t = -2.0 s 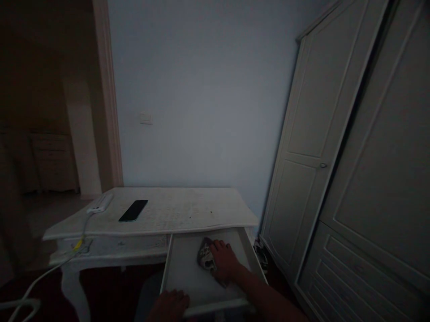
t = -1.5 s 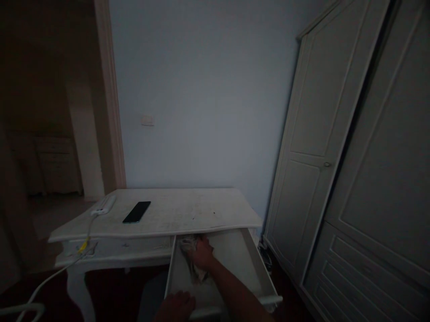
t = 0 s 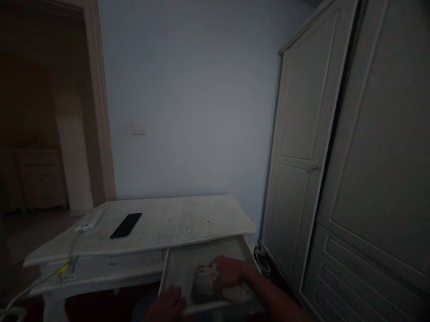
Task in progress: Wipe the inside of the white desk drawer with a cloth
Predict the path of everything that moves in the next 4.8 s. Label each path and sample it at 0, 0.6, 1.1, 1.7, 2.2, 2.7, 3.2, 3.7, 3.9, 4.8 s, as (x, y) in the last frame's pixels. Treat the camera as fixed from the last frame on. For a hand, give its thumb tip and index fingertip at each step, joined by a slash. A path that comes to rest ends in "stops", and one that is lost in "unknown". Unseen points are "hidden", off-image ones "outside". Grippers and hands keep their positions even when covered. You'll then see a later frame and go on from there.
grey patterned cloth: (208, 283) (183, 287) (194, 290) (246, 284) (185, 277) (189, 268) (194, 270) (205, 270) (210, 271) (216, 282)
white desk drawer: (208, 272) (214, 266) (215, 265) (212, 270) (212, 264) stops
left hand: (179, 318)/(185, 301) (179, 296)/(186, 283) (185, 300)/(186, 267) (180, 305)/(188, 282) (182, 268)/(181, 246) (192, 257)/(185, 247) (184, 236)/(181, 230) (186, 258)/(190, 249) (188, 264)/(196, 255) (201, 282)/(203, 268)
right hand: (215, 291)/(209, 283) (186, 314)/(186, 277) outside/(196, 273) (248, 298)/(238, 267) (193, 282)/(181, 262) (212, 288)/(202, 236) (215, 256)/(205, 237) (214, 256)/(207, 244) (217, 257)/(214, 252) (227, 308)/(202, 253)

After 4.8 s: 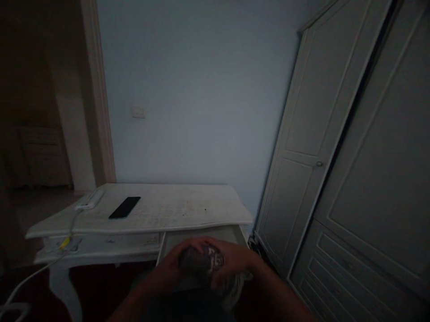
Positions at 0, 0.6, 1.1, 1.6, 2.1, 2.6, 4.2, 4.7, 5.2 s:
grey patterned cloth: (210, 267) (213, 253) (228, 252) (182, 264) (184, 263) (225, 257) (233, 258) (189, 262) (242, 254)
left hand: (195, 267)/(198, 253) (178, 280)/(180, 268) (178, 278)/(178, 275) (175, 274)/(171, 249) (161, 279)/(161, 275) (161, 276)/(162, 253) (188, 261)/(189, 264) (186, 265)/(189, 261) (186, 261)/(183, 271)
right hand: (219, 292)/(198, 239) (207, 265)/(211, 244) (227, 268)/(227, 254) (180, 284)/(183, 261) (182, 282)/(187, 262) (227, 274)/(226, 257) (233, 274)/(232, 256) (190, 282)/(194, 261) (240, 267)/(243, 255)

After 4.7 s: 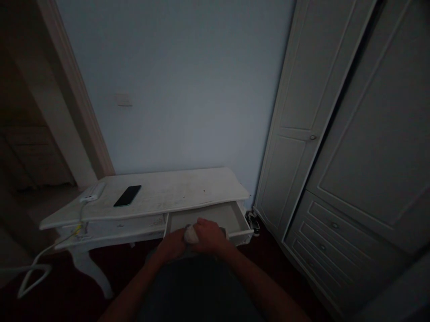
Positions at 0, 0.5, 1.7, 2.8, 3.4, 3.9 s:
grey patterned cloth: (193, 236) (240, 225) (215, 233) (204, 238) (237, 232) (199, 241)
left hand: (190, 239)/(193, 235) (190, 235)/(189, 243) (197, 249)/(192, 250) (192, 238)/(186, 247) (190, 237)/(186, 247) (172, 243)/(169, 241)
right hand: (194, 251)/(197, 234) (238, 235)/(241, 226) (212, 243)/(217, 231) (204, 251)/(206, 236) (240, 243)/(235, 232) (196, 257)/(197, 236)

